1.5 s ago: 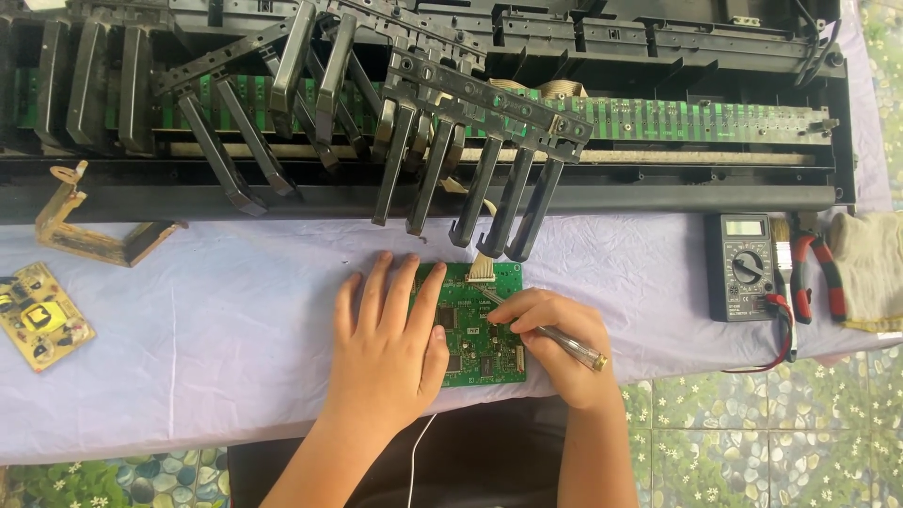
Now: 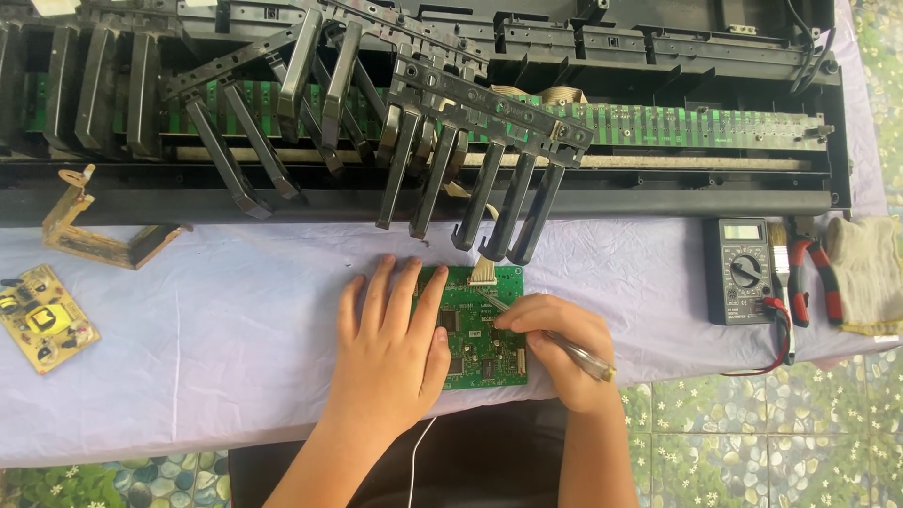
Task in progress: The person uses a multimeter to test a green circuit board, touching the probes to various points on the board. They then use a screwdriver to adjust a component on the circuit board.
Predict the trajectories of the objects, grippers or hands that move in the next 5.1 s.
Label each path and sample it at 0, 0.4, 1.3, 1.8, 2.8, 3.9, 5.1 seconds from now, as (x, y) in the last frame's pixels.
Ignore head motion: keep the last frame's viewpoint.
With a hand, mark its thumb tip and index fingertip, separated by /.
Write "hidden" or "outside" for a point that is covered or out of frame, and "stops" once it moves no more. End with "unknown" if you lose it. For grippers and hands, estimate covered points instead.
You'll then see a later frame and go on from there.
left hand: (439, 330)/(441, 273) (439, 327)/(441, 273) (456, 322)/(417, 265) (454, 325)/(406, 270) (449, 319)/(427, 285) (489, 389)/(455, 291) (497, 389)/(456, 288)
right hand: (529, 329)/(508, 330) (533, 324)/(514, 329) (529, 325)/(510, 333) (552, 320)/(523, 333) stops

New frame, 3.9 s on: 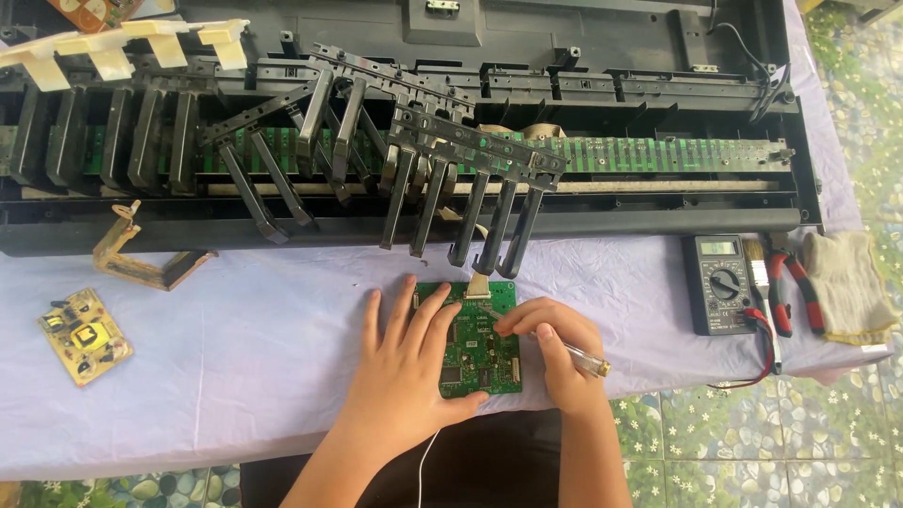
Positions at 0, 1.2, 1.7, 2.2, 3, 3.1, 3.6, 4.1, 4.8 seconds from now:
clear-handled tester screwdriver: (557, 344) (553, 344) (552, 339) (552, 337) (545, 326) (543, 329) (528, 331) (514, 336) (535, 321)
left hand: (486, 398)/(452, 306) (494, 398)/(453, 303) (492, 398)/(455, 301) (492, 397)/(463, 299) (469, 306)/(468, 288) (464, 297)/(468, 291) (463, 285)/(463, 286) stops
right hand: (537, 323)/(513, 337) (538, 322)/(511, 334) (541, 321)/(513, 326) (542, 314)/(510, 318) (516, 316)/(513, 313) (511, 321)/(508, 317) (502, 327)/(495, 323) (498, 327)/(483, 322) (512, 309)/(497, 310)

